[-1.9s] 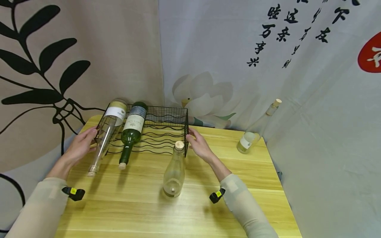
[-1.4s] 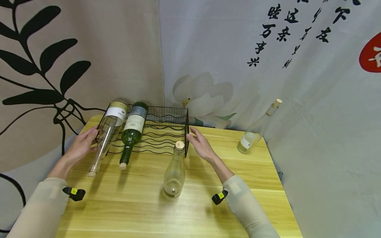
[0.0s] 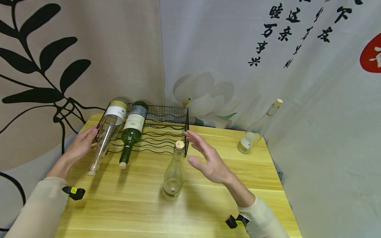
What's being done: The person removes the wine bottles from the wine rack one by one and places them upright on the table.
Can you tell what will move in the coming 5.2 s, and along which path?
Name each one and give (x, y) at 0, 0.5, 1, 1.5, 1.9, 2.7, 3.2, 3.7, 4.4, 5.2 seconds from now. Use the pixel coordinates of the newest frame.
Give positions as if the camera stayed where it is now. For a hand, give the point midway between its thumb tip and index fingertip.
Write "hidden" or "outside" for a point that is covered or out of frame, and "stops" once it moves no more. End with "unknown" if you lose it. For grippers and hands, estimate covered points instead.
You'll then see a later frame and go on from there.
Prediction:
clear corked glass bottle: (174, 173) (174, 173) (174, 173) (175, 173) (175, 173) (179, 170) (184, 167) (189, 163) (197, 156) (205, 148)
right hand: (184, 143) (174, 150) (171, 151) (170, 154) (171, 156) (176, 153) (181, 149) (187, 145) (197, 137) (206, 129)

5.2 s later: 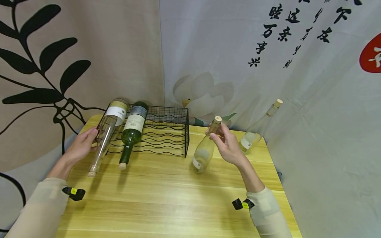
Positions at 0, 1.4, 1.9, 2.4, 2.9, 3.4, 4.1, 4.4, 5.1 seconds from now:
clear corked glass bottle: (205, 149) (213, 139) (217, 135) (220, 132) (226, 130) (231, 129) (237, 128) stops
right hand: (206, 129) (215, 120) (219, 117) (223, 114) (229, 113) (235, 112) (242, 112) stops

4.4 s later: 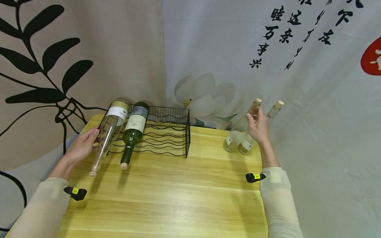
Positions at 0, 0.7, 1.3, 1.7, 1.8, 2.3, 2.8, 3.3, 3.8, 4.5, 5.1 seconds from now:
right hand: (245, 113) (245, 112) (248, 109) (251, 109) (251, 109) (254, 111) (249, 113) (228, 117) (209, 121) (190, 127) (187, 130)

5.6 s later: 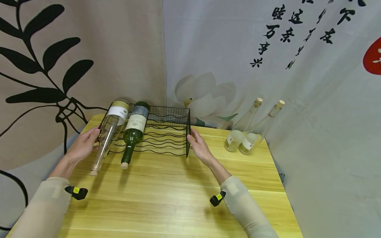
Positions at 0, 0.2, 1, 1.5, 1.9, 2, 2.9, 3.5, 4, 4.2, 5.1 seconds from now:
left hand: (97, 127) (98, 127) (95, 126) (90, 121) (92, 120) (94, 120) (114, 135) (123, 143) (124, 149) (124, 152) (127, 157)

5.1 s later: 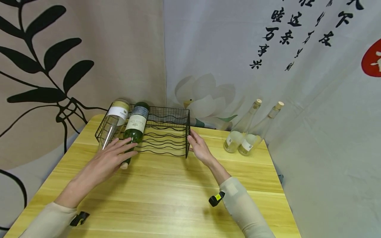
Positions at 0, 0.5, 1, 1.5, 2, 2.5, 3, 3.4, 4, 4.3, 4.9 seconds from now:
green wine bottle: (135, 130) (135, 130) (135, 131) (135, 133) (135, 130) (135, 124) (135, 120) (136, 117) (136, 114) stops
left hand: (126, 157) (129, 158) (129, 159) (127, 161) (128, 154) (126, 141) (126, 128) (129, 122) (131, 116) (130, 114) (129, 110)

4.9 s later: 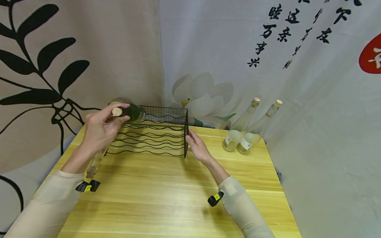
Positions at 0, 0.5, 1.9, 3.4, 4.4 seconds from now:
green wine bottle: (132, 113) (130, 114) (144, 150) (163, 170) (169, 173)
left hand: (125, 111) (123, 110) (138, 138) (164, 153) (171, 156)

